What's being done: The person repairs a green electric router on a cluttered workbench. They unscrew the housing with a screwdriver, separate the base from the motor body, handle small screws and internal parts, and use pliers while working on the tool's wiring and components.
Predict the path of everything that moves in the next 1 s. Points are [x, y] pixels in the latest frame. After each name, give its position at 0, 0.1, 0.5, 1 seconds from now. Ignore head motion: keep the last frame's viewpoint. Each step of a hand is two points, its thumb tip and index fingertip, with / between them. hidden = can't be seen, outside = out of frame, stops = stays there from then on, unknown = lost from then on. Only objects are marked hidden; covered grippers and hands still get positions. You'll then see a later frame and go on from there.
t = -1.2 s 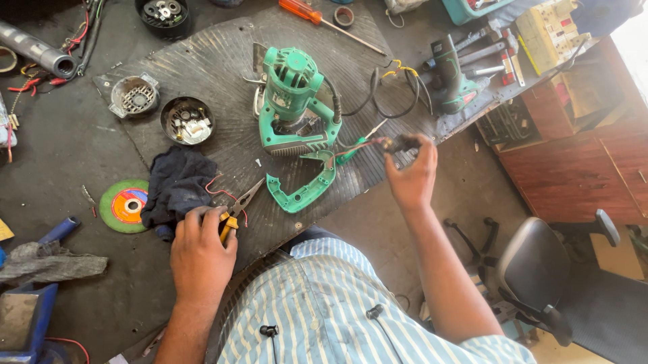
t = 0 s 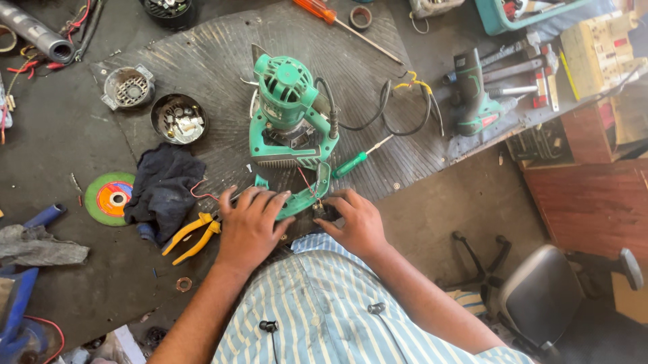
green plastic handle cover: [299, 201] [296, 198] [284, 189] [284, 189]
black wired trigger switch: [327, 211] [329, 209] [325, 205] [351, 193]
small green screwdriver: [357, 160] [357, 160] [359, 156] [397, 154]
left hand: [290, 220]/[285, 193] [282, 216]/[277, 193] [300, 219]/[299, 204] [345, 207]/[342, 190]
right hand: [318, 224]/[327, 203] [320, 222]/[328, 202] [346, 182]/[348, 167] [392, 164]/[394, 144]

